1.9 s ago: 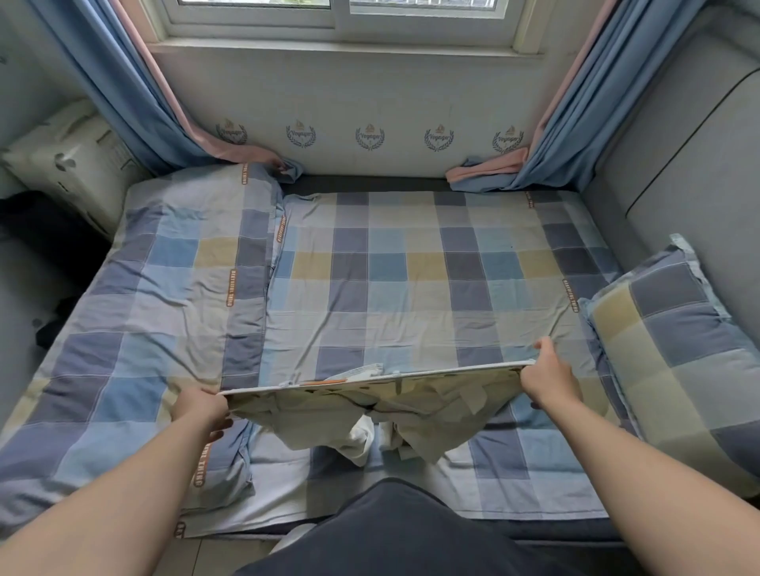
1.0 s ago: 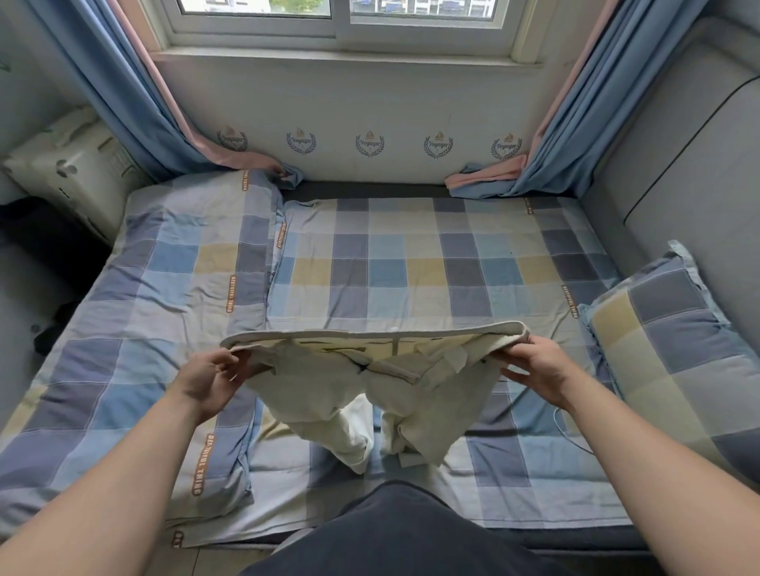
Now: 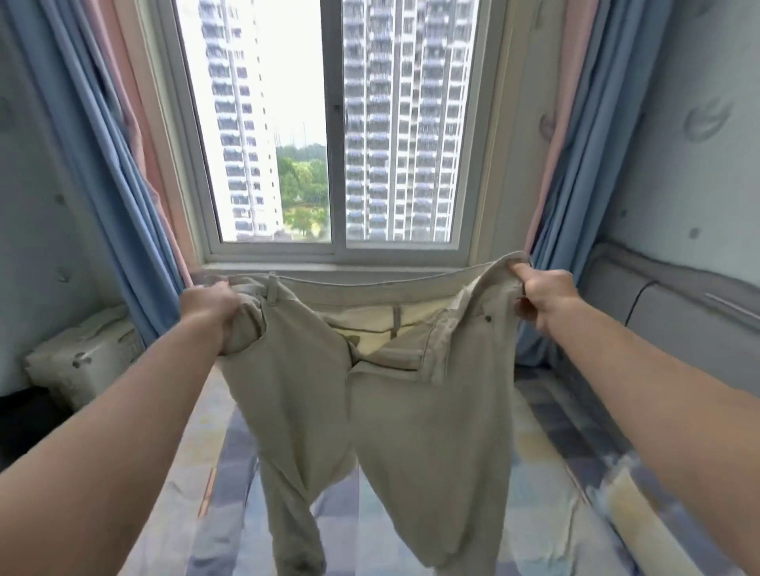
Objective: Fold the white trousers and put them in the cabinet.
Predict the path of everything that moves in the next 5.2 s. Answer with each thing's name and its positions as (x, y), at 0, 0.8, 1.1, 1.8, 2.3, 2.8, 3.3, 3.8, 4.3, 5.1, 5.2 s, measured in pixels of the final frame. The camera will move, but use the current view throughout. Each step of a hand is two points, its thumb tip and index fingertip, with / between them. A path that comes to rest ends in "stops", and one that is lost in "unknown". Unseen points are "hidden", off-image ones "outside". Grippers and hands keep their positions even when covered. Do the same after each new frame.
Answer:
white trousers: (374, 410) (390, 187) (408, 170) (339, 177) (222, 170) (101, 173) outside outside outside outside outside
left hand: (223, 282)/(219, 296) outside outside outside (143, 38)/(137, 13) outside outside outside outside outside outside/(154, 575)
right hand: (506, 263)/(512, 278) outside outside (402, 44)/(381, 84) (269, 14)/(278, 7) outside (38, 383)/outside outside outside (232, 555)/(235, 561) (238, 552)/(238, 555)

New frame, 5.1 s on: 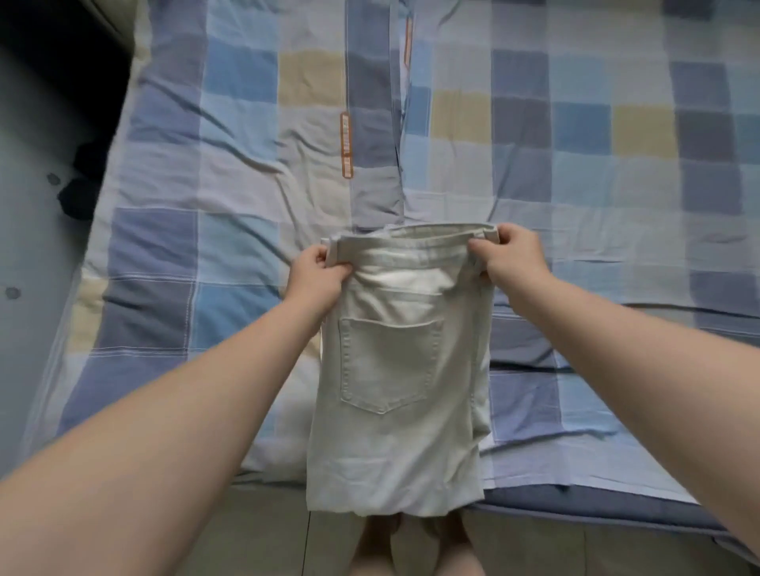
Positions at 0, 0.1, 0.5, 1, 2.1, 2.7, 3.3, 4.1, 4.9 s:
white trousers: (400, 374) (396, 366) (391, 368) (396, 360) (417, 427) (417, 338) (404, 347) (411, 365) outside
left hand: (348, 267)/(343, 259) (350, 254)/(344, 250) (351, 318)/(313, 297) (363, 427)/(332, 420) (362, 507)/(365, 516) (359, 302)/(372, 307) (394, 351)/(376, 312) (386, 345)/(352, 338) (650, 554)/(561, 439)
right hand: (470, 244)/(473, 251) (455, 236)/(457, 240) (447, 309)/(472, 293) (433, 447)/(448, 434) (510, 481)/(507, 481) (482, 295)/(470, 298) (426, 344)/(438, 315) (442, 352)/(447, 347) outside

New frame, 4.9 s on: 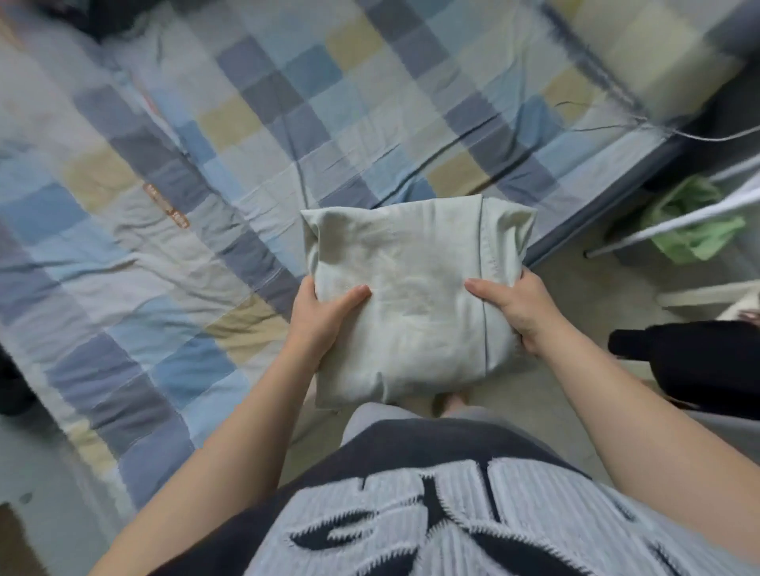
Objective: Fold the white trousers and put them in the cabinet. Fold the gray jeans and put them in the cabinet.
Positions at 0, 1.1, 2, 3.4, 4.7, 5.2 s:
white trousers: (413, 299) outside outside outside outside outside
left hand: (367, 287)/(335, 274) outside outside outside outside outside
right hand: (465, 283)/(477, 266) outside outside outside outside outside

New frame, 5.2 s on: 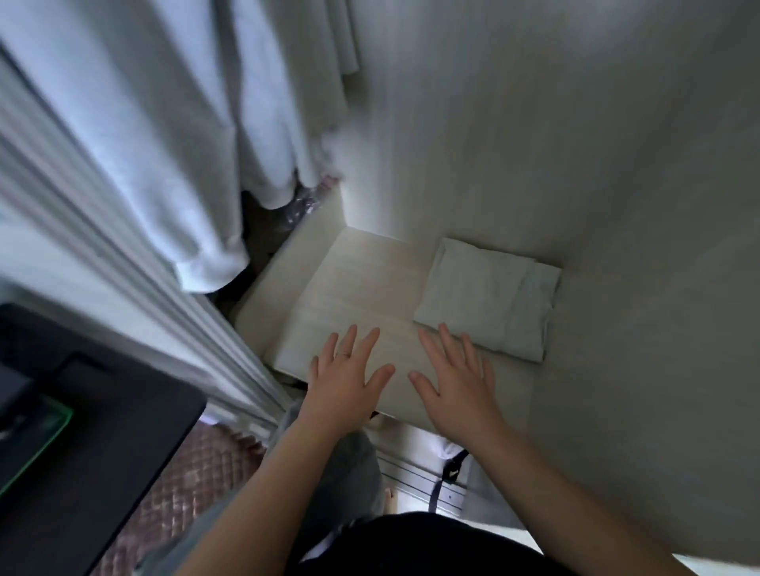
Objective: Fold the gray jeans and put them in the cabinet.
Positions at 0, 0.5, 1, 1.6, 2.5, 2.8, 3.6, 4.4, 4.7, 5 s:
gray jeans: (332, 493) (332, 493) (332, 493) (250, 561) outside outside hidden hidden hidden hidden
left hand: (389, 362)/(373, 325) outside/(244, 553) outside outside unknown
right hand: (412, 369)/(423, 327) (352, 547)/(343, 472) outside outside unknown

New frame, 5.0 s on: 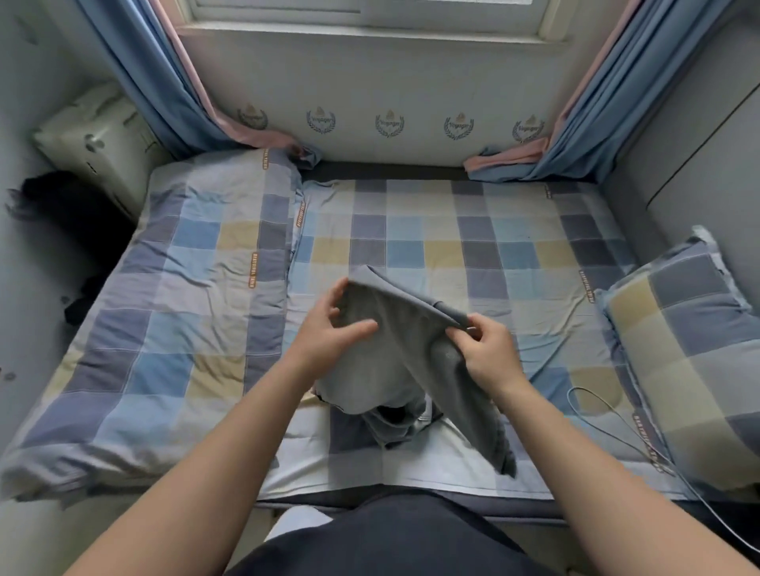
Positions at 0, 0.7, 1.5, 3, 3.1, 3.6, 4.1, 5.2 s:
gray jeans: (406, 362) (396, 344) (435, 302) (427, 366) (427, 366) (406, 352) (439, 362) (439, 339)
left hand: (376, 320)/(348, 275) (383, 290)/(385, 284) (427, 354)/(422, 349) (412, 366)/(396, 333) (388, 347)/(389, 348) (365, 306)/(380, 299) (404, 296)/(386, 268) (385, 327)/(388, 343)
right hand: (448, 329)/(446, 331) (419, 316)/(437, 262) (444, 200)/(433, 203) (454, 267)/(431, 274) (457, 264)/(437, 268) (398, 411)/(415, 334) (447, 276)/(454, 288) (500, 235)/(482, 230)

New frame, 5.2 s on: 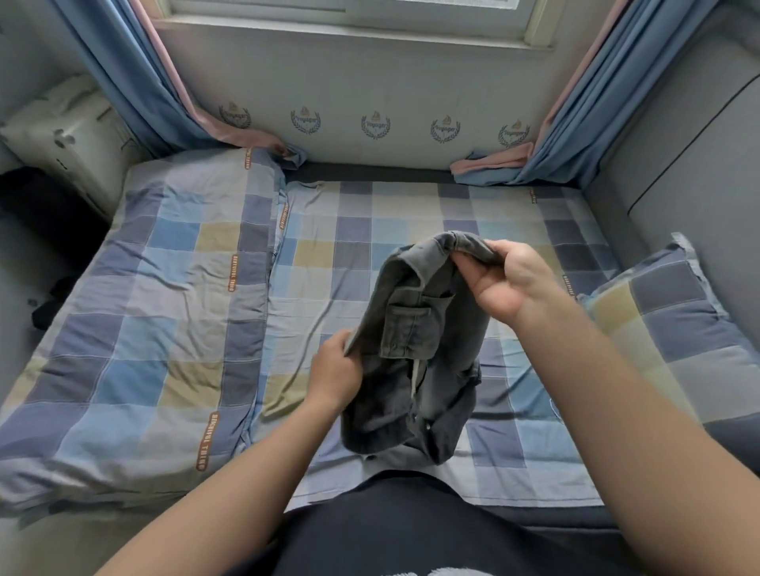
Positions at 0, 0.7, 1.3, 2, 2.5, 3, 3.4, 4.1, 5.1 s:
gray jeans: (416, 350) (383, 402) (393, 391) (371, 420) (369, 401) (366, 376) (349, 236) outside outside
left hand: (360, 338)/(364, 355) (373, 326)/(394, 317) (282, 364)/(294, 359) (219, 402)/(222, 391) (248, 367)/(257, 362) (257, 320)/(250, 325) (184, 84)/(174, 99) outside unknown
right hand: (478, 244)/(459, 239) (405, 350)/(396, 342) (499, 333)/(483, 330) (522, 368)/(509, 348) (487, 344)/(481, 345) (493, 312)/(502, 311) (530, 95)/(543, 102) outside unknown

